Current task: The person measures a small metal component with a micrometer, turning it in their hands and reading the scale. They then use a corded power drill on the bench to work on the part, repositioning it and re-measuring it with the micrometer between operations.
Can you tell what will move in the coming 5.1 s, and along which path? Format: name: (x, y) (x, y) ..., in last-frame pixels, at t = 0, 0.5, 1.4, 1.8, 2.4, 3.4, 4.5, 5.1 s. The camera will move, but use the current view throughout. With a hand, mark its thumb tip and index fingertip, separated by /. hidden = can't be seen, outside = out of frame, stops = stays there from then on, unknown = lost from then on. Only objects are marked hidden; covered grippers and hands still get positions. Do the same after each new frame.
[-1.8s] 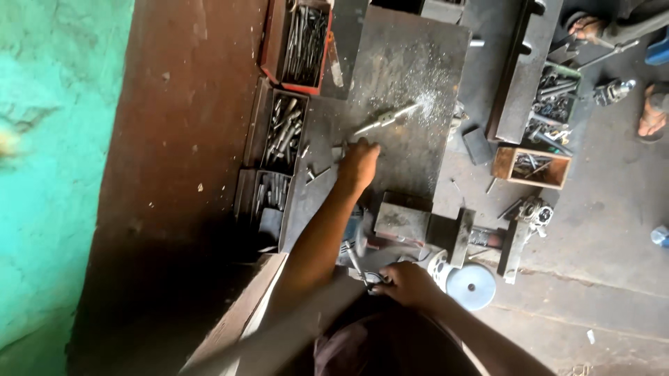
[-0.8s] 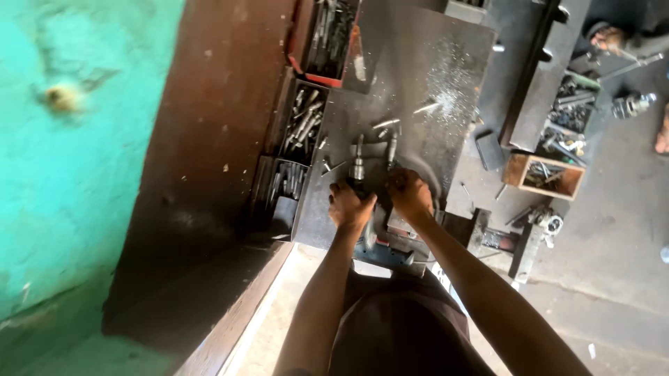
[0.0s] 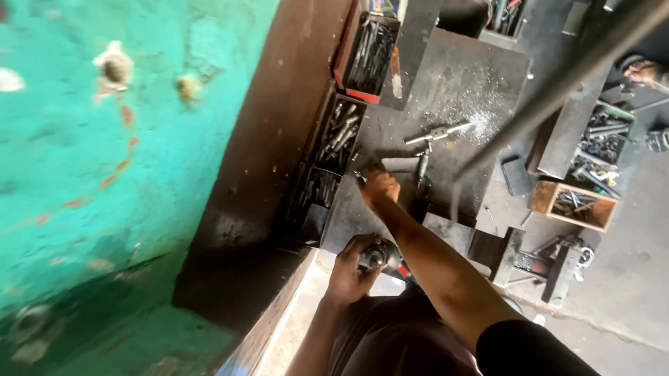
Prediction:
blue corded power drill: (383, 258) (393, 244) (391, 232) (392, 230) (397, 230) (397, 227) (391, 229) (389, 230)
T-shaped chuck key: (361, 176) (414, 238) (401, 240) (402, 237) (412, 225) (413, 227) (407, 238) (407, 232)
short metal drill bit: (373, 256) (392, 230) (395, 213) (397, 211) (395, 213) (400, 211) (391, 218) (387, 222)
left hand: (384, 263)/(377, 238) (399, 245)/(390, 221) (393, 233)/(388, 206) (398, 231)/(387, 208) (403, 226)/(380, 206) (403, 220)/(393, 203) (399, 231)/(392, 211) (398, 231)/(385, 212)
right hand: (354, 180)/(376, 176) (427, 222)/(412, 223) (404, 238)/(405, 227) (406, 229)/(401, 224) (408, 212)/(403, 228) (421, 224)/(411, 218) (416, 233)/(407, 229) (414, 226)/(406, 227)

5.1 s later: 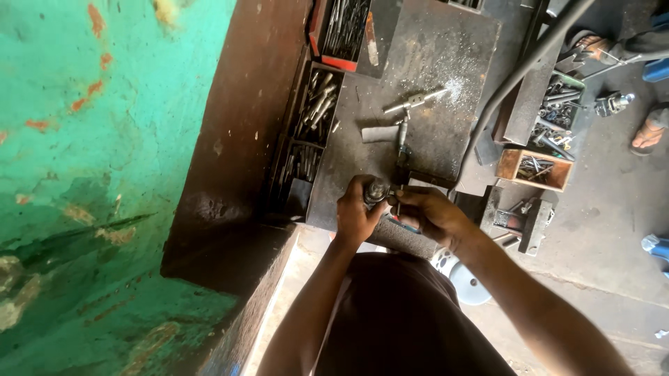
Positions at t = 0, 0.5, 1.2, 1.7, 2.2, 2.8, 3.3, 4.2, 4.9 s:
T-shaped chuck key: (395, 198) hidden hidden hidden hidden hidden (400, 179) (348, 133) (348, 133)
short metal drill bit: (375, 190) (371, 193) (366, 197) (367, 200) (368, 202) (373, 199) (377, 195) (378, 196) (357, 161)
left hand: (387, 198)/(373, 180) (388, 199)/(370, 175) (386, 200)/(368, 180) (383, 209)/(367, 188) (389, 210)/(378, 185) (390, 209)/(380, 184) (391, 205)/(381, 180) (389, 208)/(382, 182) (386, 212)/(369, 188)
right hand: (402, 192)/(393, 195) (389, 162)/(381, 188) (385, 177)/(377, 175) (380, 192)/(374, 189) (391, 201)/(386, 188) (404, 211)/(391, 187) (408, 186)/(402, 167) (378, 203)/(378, 189) (408, 139)/(411, 136)

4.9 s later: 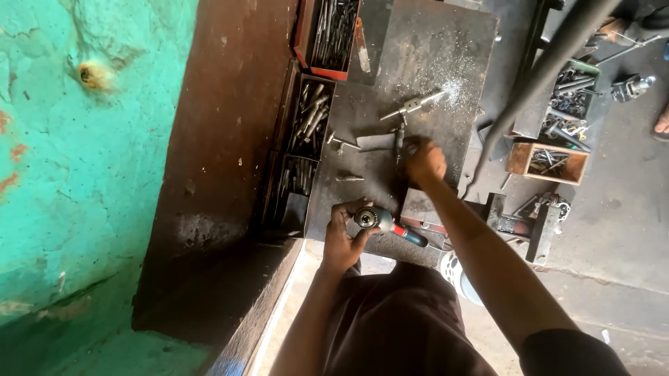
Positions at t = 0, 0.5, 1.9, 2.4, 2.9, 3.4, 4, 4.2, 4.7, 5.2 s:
small metal pin component: hidden hidden (374, 206) (379, 201) (372, 207) (365, 213) (358, 212) (360, 209) (374, 197) (375, 200)
left hand: (378, 229)/(360, 205) (381, 227)/(363, 202) (386, 218)/(370, 193) (386, 200)/(386, 198) (379, 213)/(383, 211) (378, 212)/(380, 211) (382, 208)/(374, 207) (386, 201)/(379, 200) (395, 191)/(385, 195) (396, 193)/(385, 196)
right hand: (402, 148)/(406, 144) (398, 118)/(408, 118) (401, 210)/(374, 195) (399, 206)/(400, 191) (397, 233)/(407, 229) (402, 238)/(404, 224) (389, 240)/(400, 235) stops

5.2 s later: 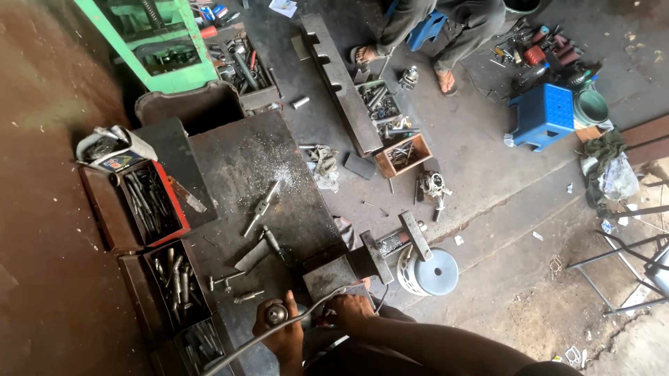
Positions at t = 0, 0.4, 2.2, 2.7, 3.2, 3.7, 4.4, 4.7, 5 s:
blue corded power drill: (296, 314) (297, 316) hidden hidden hidden (293, 333) (287, 354) (281, 348) (281, 346)
micrometer: (275, 245) (275, 245) (275, 245) (275, 245) (275, 245) (275, 245) (274, 247) (223, 260) (226, 262)
small metal pin component: (275, 313) (272, 313) hidden hidden hidden (265, 341) (272, 375) hidden hidden
right hand: (323, 324)/(328, 313) (319, 325)/(329, 314) (407, 248)/(385, 255) (428, 245)/(381, 239) (428, 242)/(378, 236) (375, 211)/(354, 223) (284, 263)/(284, 248) (239, 258)/(233, 247) (257, 247)/(257, 242)

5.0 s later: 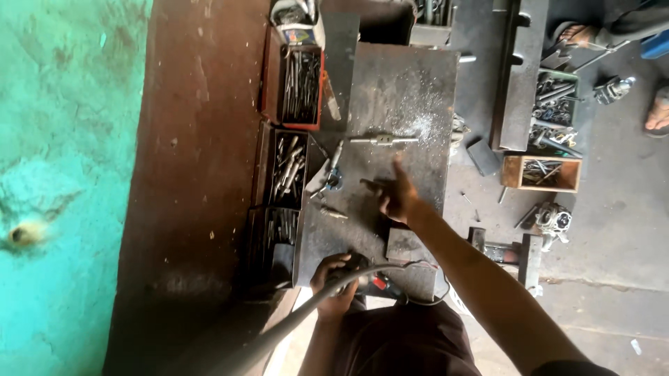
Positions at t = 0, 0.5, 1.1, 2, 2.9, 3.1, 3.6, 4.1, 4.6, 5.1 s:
blue corded power drill: (353, 275) (353, 283) (354, 278) (393, 192) (407, 199) stops
short metal drill bit: (333, 213) (333, 216) (315, 155) stops
small metal pin component: hidden hidden (340, 275) hidden hidden hidden hidden (473, 177) stops
reddish sandpaper piece with gray back: (282, 259) (282, 259) (282, 259) (282, 259) (282, 259) (282, 259) (283, 253) (284, 248) (295, 239) (413, 303)
left hand: (360, 272)/(345, 262) (356, 277)/(343, 265) (363, 265)/(353, 255) (455, 182)/(452, 180) unknown
right hand: (367, 179)/(366, 174) (338, 229)/(344, 217) (368, 189)/(365, 181) (542, 312)/(542, 301) (457, 176)/(441, 159) (451, 186)/(441, 174) (511, 236)/(502, 218) (503, 263)/(498, 254) (483, 274)/(479, 265) (429, 304)/(418, 278)

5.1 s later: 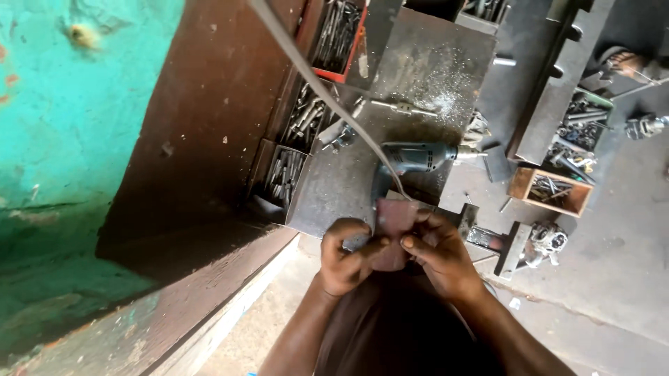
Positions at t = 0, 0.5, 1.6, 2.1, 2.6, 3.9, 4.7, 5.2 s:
blue corded power drill: (414, 158) (414, 158) (419, 157) (432, 152) stops
small metal pin component: (481, 155) (481, 155) (486, 160) (503, 163) stops
reddish sandpaper piece with gray back: (394, 232) (438, 236) (564, 214) (520, 164) (508, 170) stops
left hand: (385, 242)/(379, 246) (428, 244)/(427, 224) (402, 170)/(378, 151) (408, 165)/(389, 139) (409, 168)/(393, 140) (415, 164)/(399, 138) (415, 165)/(397, 142) (413, 169)/(398, 138)
right hand: (409, 240)/(404, 219) (445, 243)/(454, 224) (564, 206)/(560, 200) (517, 162)/(512, 160) (502, 168)/(502, 168) (502, 172)/(505, 170) stops

